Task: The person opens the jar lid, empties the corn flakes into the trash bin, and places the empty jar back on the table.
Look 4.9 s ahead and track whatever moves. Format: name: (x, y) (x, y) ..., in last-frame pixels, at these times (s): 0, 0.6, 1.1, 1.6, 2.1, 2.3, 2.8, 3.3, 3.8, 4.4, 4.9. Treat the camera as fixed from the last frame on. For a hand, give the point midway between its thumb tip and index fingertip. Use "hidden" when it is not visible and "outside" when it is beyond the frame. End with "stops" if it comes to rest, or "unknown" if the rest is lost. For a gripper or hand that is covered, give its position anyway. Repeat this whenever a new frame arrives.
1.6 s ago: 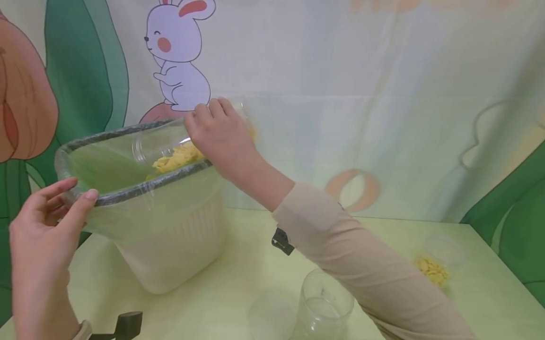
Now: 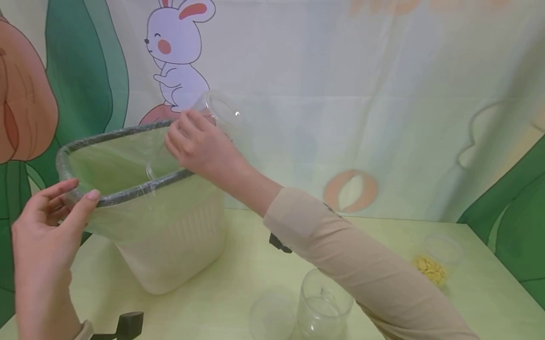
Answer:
tall clear plastic jar: (194, 138) (182, 118) (196, 128) (206, 123) (215, 122) (221, 123) (244, 124) (260, 126) (271, 129) (293, 132) (304, 147)
right hand: (190, 134) (192, 110) (202, 119) (220, 115) (230, 113) (238, 114) (266, 113) (285, 123) (294, 131) (314, 138) (324, 151)

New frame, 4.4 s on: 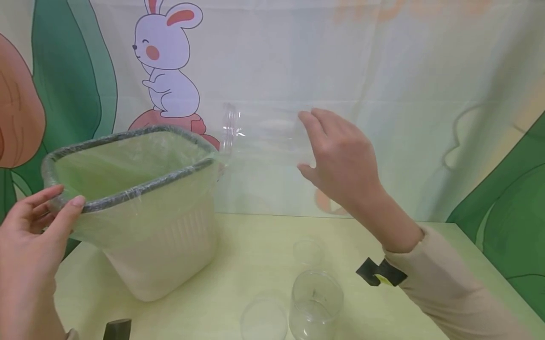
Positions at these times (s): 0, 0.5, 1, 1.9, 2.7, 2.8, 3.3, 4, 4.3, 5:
tall clear plastic jar: (279, 138) (291, 152) (301, 165) (318, 187) (332, 204) (334, 205) (343, 211) (351, 212) (354, 213) (354, 218)
right hand: (300, 143) (310, 156) (321, 170) (337, 195) (344, 208) (345, 211) (348, 221) (351, 223) (351, 223) (348, 226)

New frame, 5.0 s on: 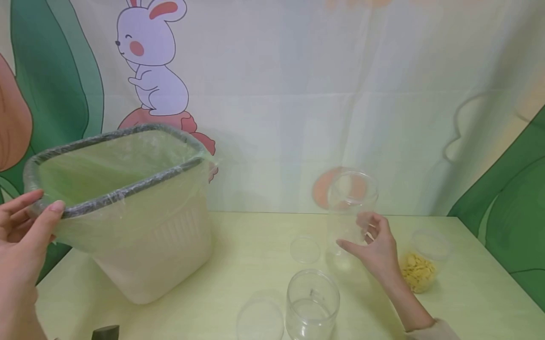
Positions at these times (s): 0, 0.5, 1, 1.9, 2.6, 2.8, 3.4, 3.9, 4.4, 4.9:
tall clear plastic jar: (351, 214) (350, 218) (347, 222) (345, 226) stops
left hand: (69, 195) (69, 195) (70, 196) (70, 195) (70, 195) (70, 195) (70, 195) (68, 195) (53, 197) (49, 200)
right hand: (345, 223) (344, 224) (341, 228) (340, 233) (340, 233) (340, 234) (339, 234) (340, 234) (343, 231) (349, 230)

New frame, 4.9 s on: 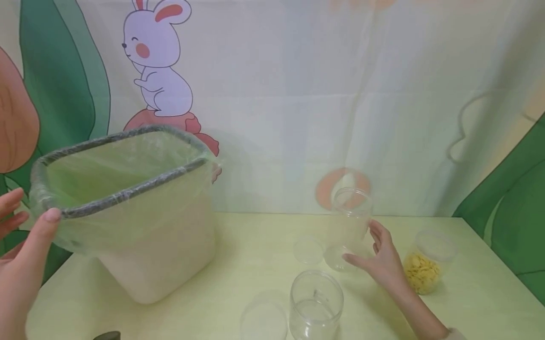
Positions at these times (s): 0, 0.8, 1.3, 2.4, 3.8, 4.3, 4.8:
left hand: (56, 200) (140, 202) (212, 212) (343, 244) (421, 259) (416, 250) (417, 241)
right hand: (353, 231) (375, 241) (395, 249) (437, 255) (420, 257) unknown

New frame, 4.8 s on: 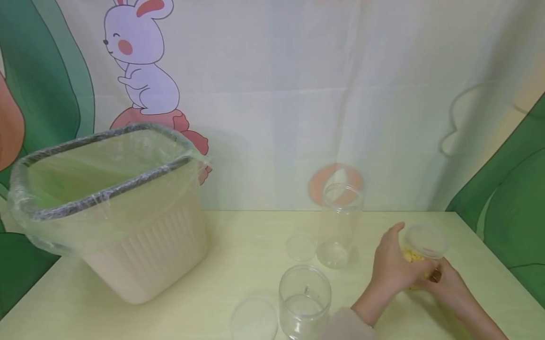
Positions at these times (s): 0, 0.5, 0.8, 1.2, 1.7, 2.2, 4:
short clear jar of corn flakes: (419, 260) (421, 264) (426, 266) (435, 271) (442, 273) (442, 274) (456, 282)
translucent round jar lid: (425, 241) (422, 242) (424, 242) (428, 246) (433, 248) (434, 249) (445, 256)
left hand: (408, 236) (411, 234) (414, 234) (417, 235) (420, 240) (422, 241) (429, 247)
right hand: (407, 257) (407, 258) (413, 260) (421, 267) (426, 262) (426, 264) (440, 270)

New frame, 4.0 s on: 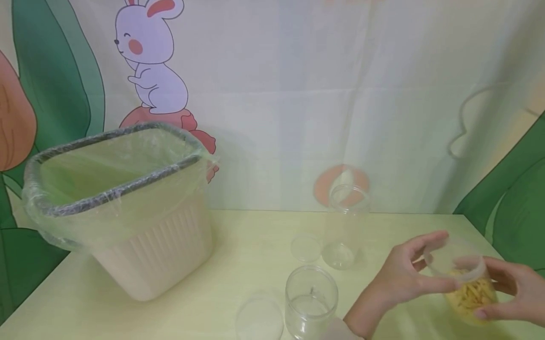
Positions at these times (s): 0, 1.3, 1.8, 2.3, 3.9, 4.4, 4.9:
short clear jar of corn flakes: (466, 285) (472, 287) (470, 285) (468, 282) (472, 283) (476, 283) (478, 279)
translucent round jar lid: (454, 259) (455, 259) (457, 263) (446, 256) (450, 255) (446, 254) (447, 245)
left hand: (437, 249) (442, 250) (443, 253) (435, 245) (436, 244) (430, 243) (430, 238)

